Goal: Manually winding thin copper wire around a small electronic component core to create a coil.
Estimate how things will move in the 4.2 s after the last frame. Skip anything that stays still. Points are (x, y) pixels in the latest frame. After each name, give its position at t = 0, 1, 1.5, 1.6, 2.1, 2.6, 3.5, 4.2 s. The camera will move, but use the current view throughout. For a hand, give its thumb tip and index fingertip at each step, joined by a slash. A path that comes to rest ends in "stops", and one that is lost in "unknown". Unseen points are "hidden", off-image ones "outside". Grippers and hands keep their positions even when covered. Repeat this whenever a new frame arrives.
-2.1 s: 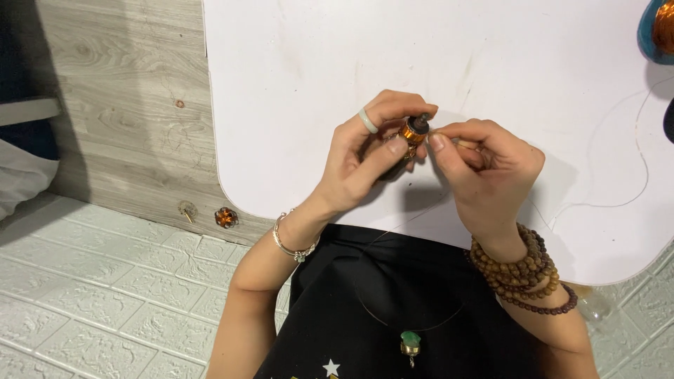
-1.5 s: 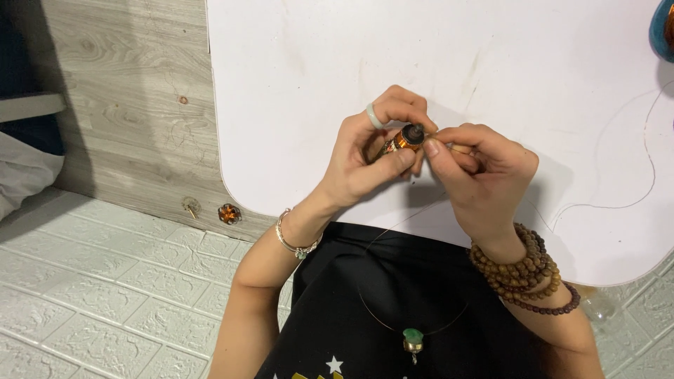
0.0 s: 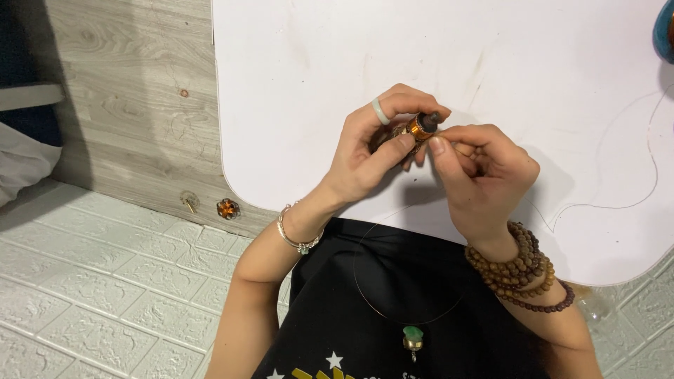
left hand: (412, 139)/(436, 113) (419, 130)/(444, 106) (424, 137)/(441, 108) (422, 135)/(441, 108) (418, 147)/(446, 111) (408, 153)/(435, 125) (417, 135)/(439, 104) (413, 145)/(443, 117)

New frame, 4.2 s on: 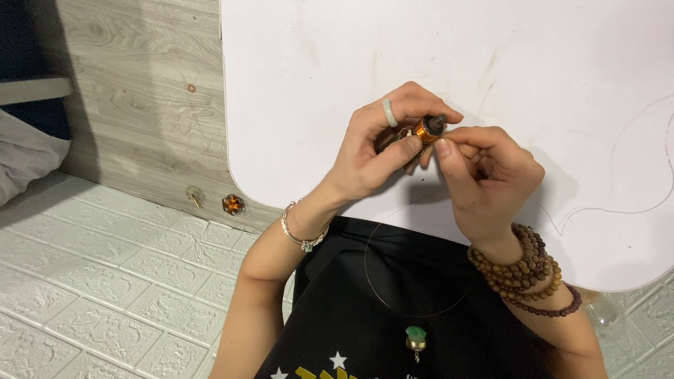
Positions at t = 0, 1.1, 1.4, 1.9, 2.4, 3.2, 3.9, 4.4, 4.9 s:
left hand: (421, 144)/(452, 116) (425, 143)/(453, 115) (429, 148)/(450, 118) (432, 135)/(450, 98) (432, 153)/(453, 109) (432, 145)/(444, 104) (426, 137)/(445, 101) (427, 142)/(445, 109) (421, 129)/(443, 104)

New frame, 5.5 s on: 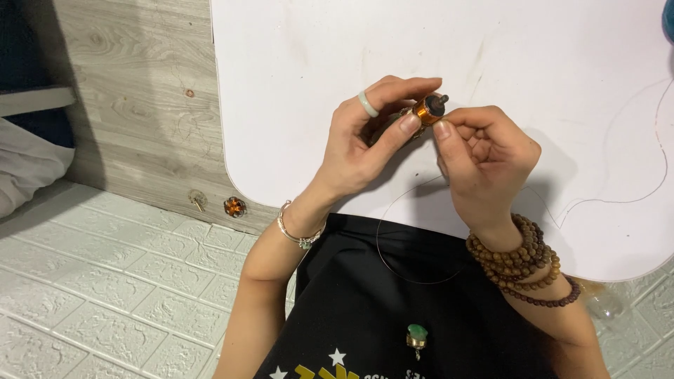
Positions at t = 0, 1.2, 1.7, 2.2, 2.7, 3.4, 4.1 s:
dark cylindrical core with copper coil: (416, 118) (398, 133) (401, 133) (407, 126) stops
thin copper wire: (441, 120) (428, 134) (433, 129) (436, 124) stops
left hand: (418, 124)/(433, 87) (407, 140)/(419, 113) (420, 144)/(429, 107) (415, 132)/(437, 98) (421, 137)/(432, 86) (422, 131)/(432, 95) (421, 133)/(426, 99)
right hand: (439, 127)/(444, 121) (428, 132)/(429, 134) (429, 126)/(430, 132) (433, 123)/(434, 128) stops

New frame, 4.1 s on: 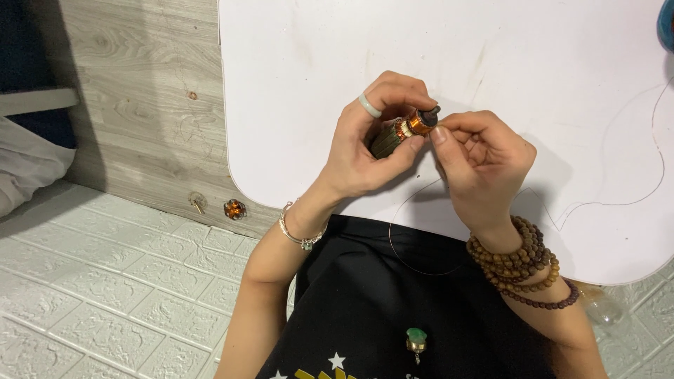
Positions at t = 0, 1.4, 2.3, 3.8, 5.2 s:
dark cylindrical core with copper coil: (405, 130) (411, 122) (394, 137) (413, 123) (434, 116)
thin copper wire: (437, 125) (432, 125) (420, 140) (444, 118) (462, 110)
left hand: (423, 136)/(429, 103) (409, 136)/(427, 106) (409, 152)/(416, 122) (430, 131)/(441, 104) (435, 113)/(451, 63)
right hand: (437, 124)/(438, 127) (429, 131)/(432, 133) (419, 153)/(412, 147) (445, 131)/(438, 125) (459, 110)/(459, 111)

